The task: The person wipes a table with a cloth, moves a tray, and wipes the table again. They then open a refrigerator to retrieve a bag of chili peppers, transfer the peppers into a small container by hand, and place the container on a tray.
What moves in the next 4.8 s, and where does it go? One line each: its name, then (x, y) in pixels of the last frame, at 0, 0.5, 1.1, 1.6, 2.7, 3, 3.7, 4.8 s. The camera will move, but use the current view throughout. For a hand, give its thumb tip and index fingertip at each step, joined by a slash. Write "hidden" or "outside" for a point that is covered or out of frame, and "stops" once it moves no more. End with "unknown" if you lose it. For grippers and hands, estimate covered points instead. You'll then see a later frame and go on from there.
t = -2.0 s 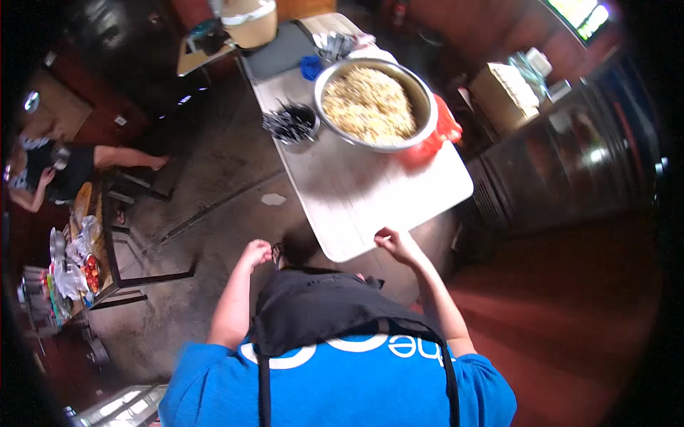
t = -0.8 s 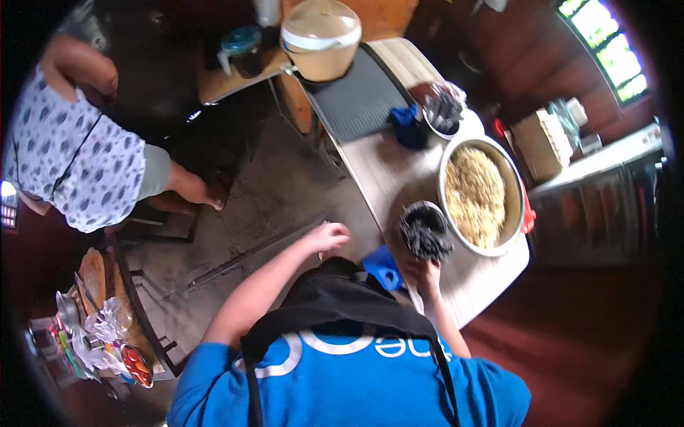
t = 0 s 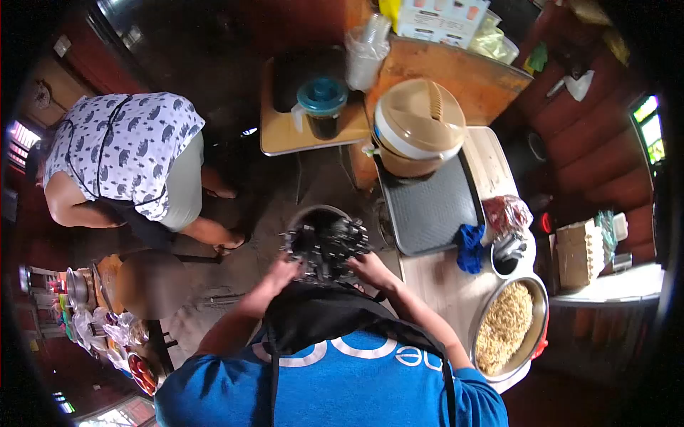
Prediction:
wide metal holder with dark cutlery: (323, 243) (261, 99) (290, 54) (305, 54) hidden hidden hidden (226, 49)
small metal cup with silver cutlery: (506, 255) (506, 255) (506, 255) (506, 255) (511, 254) (528, 245) (241, 126) (261, 37)
left hand: (300, 253)/(302, 250) (251, 117)/(255, 117) (290, 57)/(295, 60) (294, 52)/(300, 56) (249, 149)/(252, 158) (244, 147)/(250, 152) (211, 248)/(213, 251) (169, 263)/(172, 264)
right hand: (344, 255)/(340, 249) (353, 198)/(353, 201) (360, 256)/(358, 257) (373, 240)/(372, 244) (498, 261)/(495, 259) (515, 258)/(513, 255) (239, 101)/(242, 103) (258, 41)/(254, 40)

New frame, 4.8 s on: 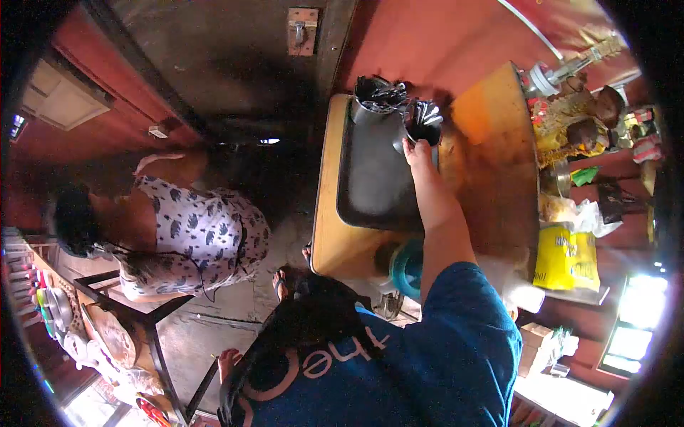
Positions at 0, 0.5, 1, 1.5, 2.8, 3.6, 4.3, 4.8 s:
small metal cup with silver cutlery: (420, 126) (413, 119) (412, 117) (441, 204) hidden hidden hidden hidden
blue cloth: (465, 364) (465, 364) (465, 364) (465, 364) (401, 387) (444, 371) outside outside
steel bowl of bean sprouts: (463, 414) (463, 414) (463, 414) (463, 414) (463, 414) (463, 414) (441, 407) (442, 416)
left hand: (235, 350)/(235, 347) (244, 347)/(243, 345) (233, 332)/(231, 325) (238, 298)/(237, 294) (372, 379)/(370, 371) (405, 403)/(403, 399) (444, 422)/(442, 419) (443, 419)/(440, 419)
right hand: (419, 135)/(414, 129) (415, 124)/(411, 123) (415, 125)/(414, 127) (308, 327)/(312, 321) (413, 400)/(426, 395) (457, 382)/(464, 381) outside (408, 424)/(418, 419)

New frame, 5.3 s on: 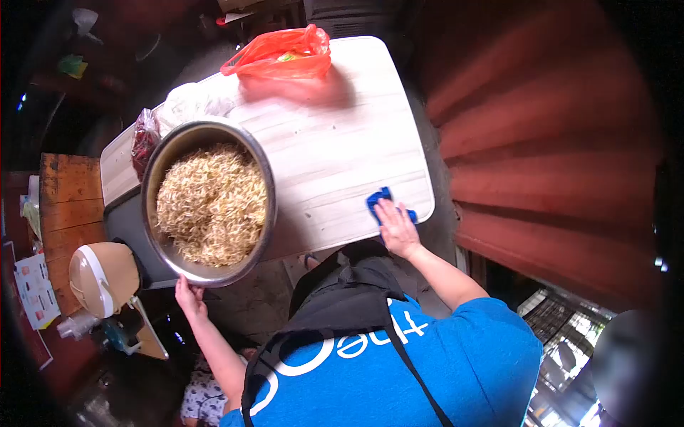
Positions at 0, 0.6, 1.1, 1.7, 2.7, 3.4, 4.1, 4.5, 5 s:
blue cloth: (386, 208) (388, 69) (406, 212) (357, 34) (382, 64) (382, 64) (382, 64) (382, 64) (378, 87)
red-orange plastic bag: (280, 58) (280, 58) (280, 58) (280, 58) (280, 58) (283, 80) (265, 29) outside (379, 156)
left hand: (180, 272)/(184, 270) (356, 307)/(358, 301) (412, 256)/(410, 252) (323, 62)/(298, 58) (272, 47)/(251, 53) (273, 58)/(254, 64) (282, 34)/(253, 43) outside (403, 99)/(400, 111)
right hand: (381, 224)/(376, 204) (367, 74)/(367, 56) (410, 231)/(392, 229) (348, 44)/(331, 35) (320, 22)/(310, 21) (297, 74)/(303, 75) (264, 19)/(265, 31) outside (403, 64)/(392, 82)

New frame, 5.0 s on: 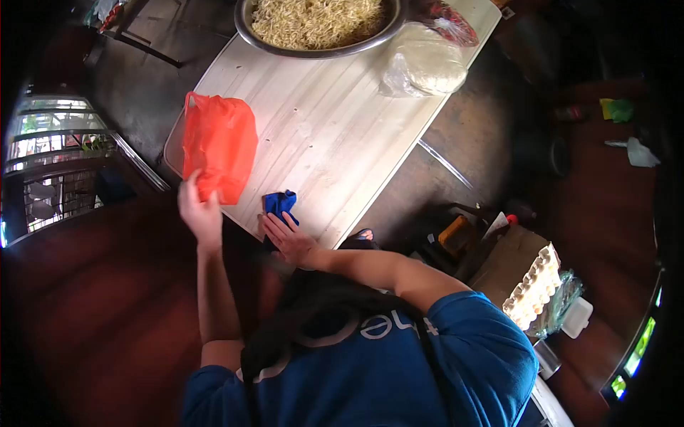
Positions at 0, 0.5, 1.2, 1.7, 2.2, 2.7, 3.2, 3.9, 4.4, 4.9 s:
blue cloth: (279, 213) (359, 76) (360, 162) (321, 214) (343, 84) (377, 166) (485, 80) (479, 24) (436, 24) (452, 0)
clear bag of red chili peppers: (449, 23) (449, 23) (449, 23) (449, 23) (449, 23) (449, 23) (453, 21) (413, 98) (327, 140) (330, 143)
left hand: (210, 186)/(198, 168) (205, 178)/(192, 164) (257, 203)/(212, 191) (290, 254)/(265, 244) (296, 193)/(284, 179) (406, 102)/(401, 91) (455, 13)/(452, 7) (393, 82)/(392, 71) (341, 136)/(323, 141) (424, 37)/(419, 48)
right hand: (273, 250)/(264, 222) (346, 76)/(347, 56) (372, 173)/(355, 158) (339, 243)/(317, 226) (340, 76)/(332, 67) (383, 169)/(368, 161) (494, 77)/(489, 67) (481, 11)/(472, 4) (451, 28)/(435, 18) outside

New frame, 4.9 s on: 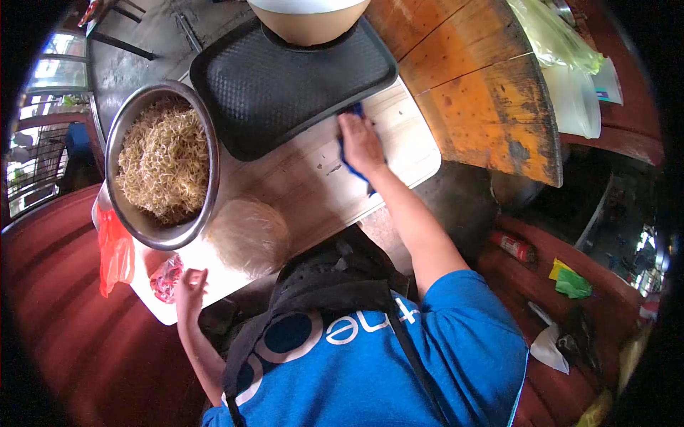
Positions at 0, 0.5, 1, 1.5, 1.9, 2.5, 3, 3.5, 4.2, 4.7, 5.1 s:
blue cloth: (354, 144) (418, 159) (340, 198) (334, 168) (408, 152) (267, 77) (360, 105) (253, 159) (409, 238) (309, 184) (217, 239)
clear bag of round white wrappers: (247, 236) (247, 236) (247, 236) (247, 236) (247, 236) (247, 236) (247, 236) (246, 237) (365, 159) (381, 150) (381, 150)
left hand: (205, 269)/(202, 273) (248, 184)/(243, 178) (231, 144)/(234, 143) (236, 146)/(239, 146) (236, 146)/(242, 147) (256, 245)/(256, 240) (219, 268)/(217, 264) (218, 254)/(206, 258) (357, 183)/(340, 161) (233, 270)/(227, 264) (237, 335)/(236, 331)
right hand: (350, 130)/(344, 111) (416, 144)/(422, 124) (337, 215)/(335, 193) (332, 146)/(328, 129) (416, 143)/(420, 121) (269, 92)/(262, 81) (368, 74)/(367, 72) (251, 153)/(248, 148) (414, 227)/(413, 221) (300, 202)/(292, 181) (205, 252)/(190, 242)

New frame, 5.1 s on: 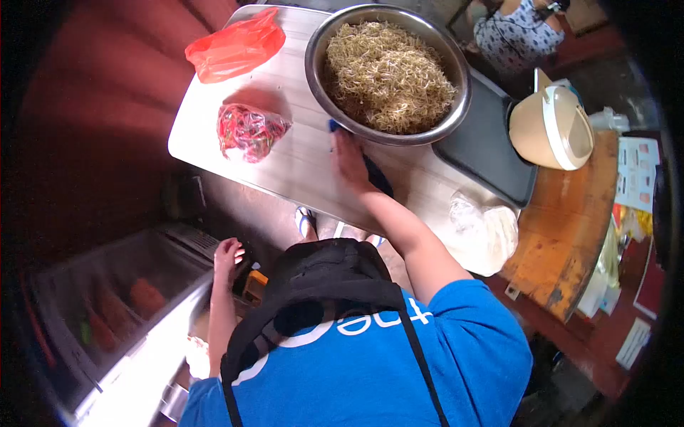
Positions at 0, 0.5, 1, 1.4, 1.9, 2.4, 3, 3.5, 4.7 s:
blue cloth: (358, 160) (371, 209) hidden hidden hidden hidden hidden hidden hidden
glass refrigerator door: (118, 304) (118, 304) (118, 304) (113, 303) (105, 312) (75, 214) (82, 167) (87, 166) (100, 166)
left hand: (236, 237)/(235, 233) (228, 162)/(226, 156) (168, 300)/(169, 306) (125, 353)/(126, 359) (113, 336)/(109, 338) (95, 285)/(91, 283) (125, 270)/(124, 272) (135, 261)/(136, 264) (126, 273)/(128, 269)
right hand: (331, 154)/(334, 134) (367, 226)/(362, 210) (325, 180)/(307, 177) (52, 352)/(62, 371) (52, 336)/(54, 343) (67, 217)/(58, 189) (60, 149)/(59, 132) (60, 144)/(59, 126) (80, 122)/(84, 111)

